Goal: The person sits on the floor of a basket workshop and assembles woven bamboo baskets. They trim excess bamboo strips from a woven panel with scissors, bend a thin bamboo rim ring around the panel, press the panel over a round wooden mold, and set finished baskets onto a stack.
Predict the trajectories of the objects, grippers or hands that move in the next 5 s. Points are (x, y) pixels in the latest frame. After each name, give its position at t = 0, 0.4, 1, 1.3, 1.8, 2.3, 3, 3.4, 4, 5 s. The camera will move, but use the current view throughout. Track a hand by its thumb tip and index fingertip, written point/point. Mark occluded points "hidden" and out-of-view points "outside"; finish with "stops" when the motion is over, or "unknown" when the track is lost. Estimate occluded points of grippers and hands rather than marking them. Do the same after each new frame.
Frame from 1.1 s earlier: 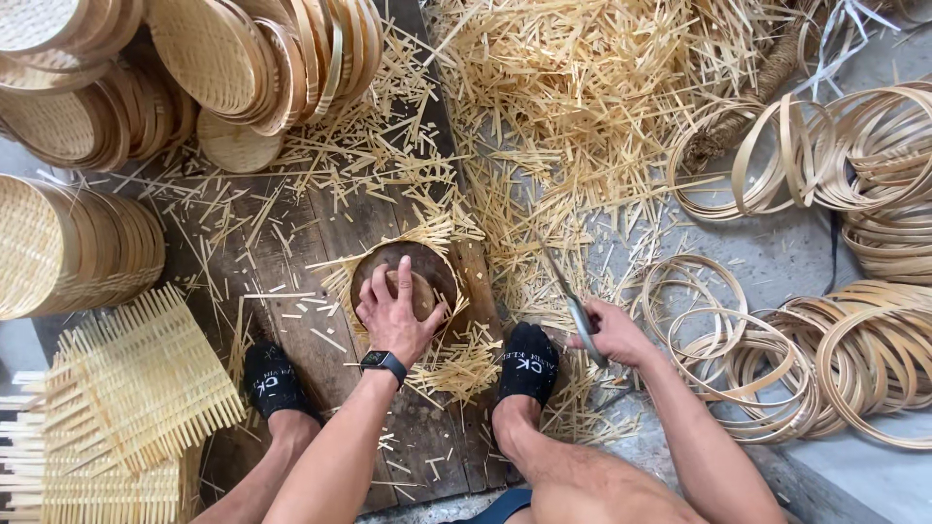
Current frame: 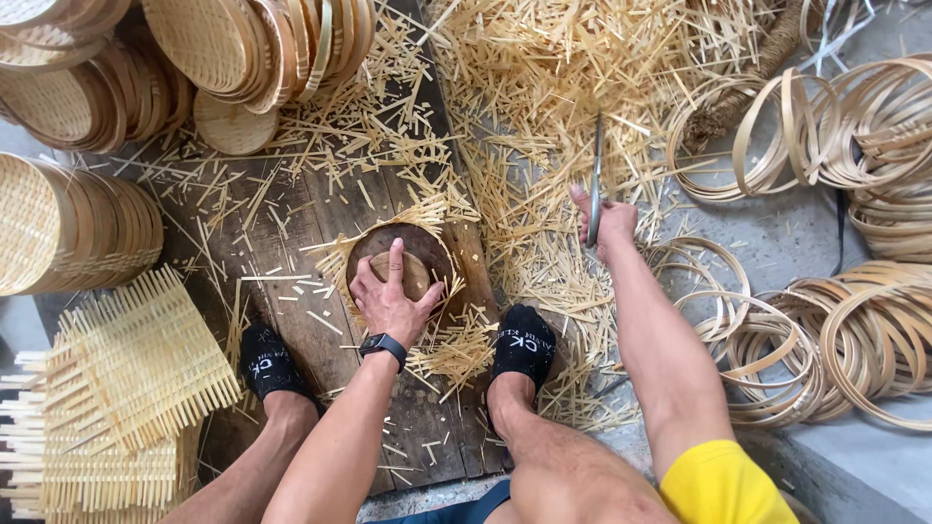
large scissors with gray-green handles: (596, 189) (586, 258) (513, 280) (519, 269) (502, 251) (485, 246) (491, 254) (485, 260) (483, 253) (496, 248)
round wooden mold: (400, 269) (402, 265) (431, 266) (430, 266) (430, 273) (426, 279) (413, 279) (421, 282) (413, 287) (420, 277)
woven bamboo basket with rim ring: (400, 265) (400, 261) (429, 261) (429, 264) (429, 269) (425, 276) (411, 275) (420, 279) (412, 284) (419, 278)
left hand: (439, 289)/(398, 241) (433, 291)/(405, 239) (465, 286)/(406, 242) (464, 291)/(409, 242) (454, 304)/(420, 241) (435, 325)/(433, 252) (431, 310)/(415, 251) (434, 325)/(436, 261) (421, 328)/(442, 270) (441, 306)/(408, 248)
right hand: (574, 194)/(587, 208) (560, 275)/(580, 290) (516, 307)/(542, 281) (538, 277)/(552, 271) (520, 262)/(545, 246) (531, 257)/(532, 245) (531, 257)/(533, 253) (517, 270)/(524, 258) (528, 251)/(531, 254) (513, 263)/(540, 244)

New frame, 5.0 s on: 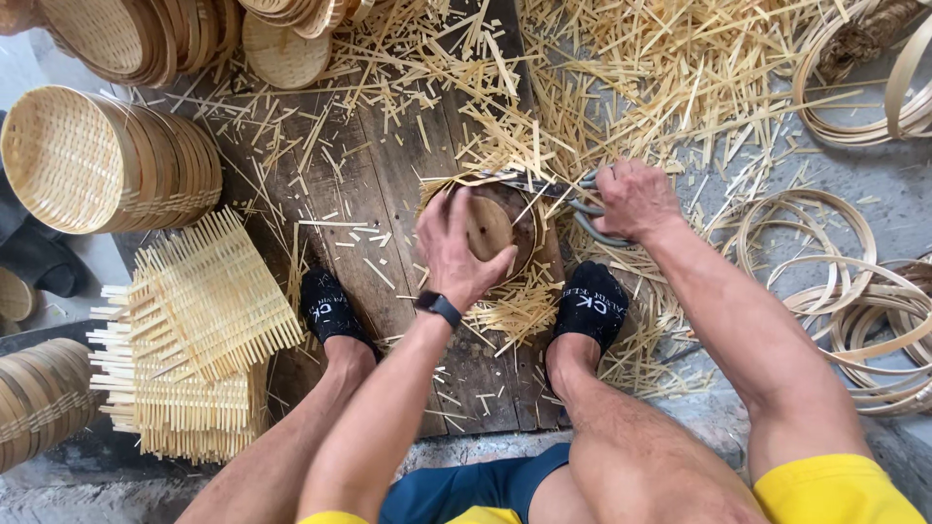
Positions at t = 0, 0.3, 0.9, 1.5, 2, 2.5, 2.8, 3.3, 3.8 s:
large scissors with gray-green handles: (568, 195) (562, 195) (565, 188) (547, 188) (679, 248) (645, 146) (643, 162) stops
round wooden mold: (482, 226) (479, 224) (479, 227) (485, 234) (478, 226) (479, 231) (489, 238) (509, 242) (504, 236)
woven bamboo basket with rim ring: (481, 226) (479, 224) (479, 227) (485, 234) (478, 226) (479, 229) (491, 234) (509, 238) (503, 235)
left hand: (505, 257)/(472, 193) (511, 259)/(479, 188) (502, 274)/(503, 200) (479, 290)/(522, 233) (513, 252)/(476, 189) (465, 193)/(422, 171) (481, 177)/(473, 175) (512, 177)/(504, 172) (457, 230)/(450, 224)
right hand: (585, 212)/(620, 191) (601, 195)/(617, 196) (586, 203)/(614, 180) (574, 213)/(602, 184) (670, 277)/(691, 265) (659, 178)/(668, 178) (569, 222)/(581, 201) (551, 227)/(558, 232) (556, 237)/(558, 235)

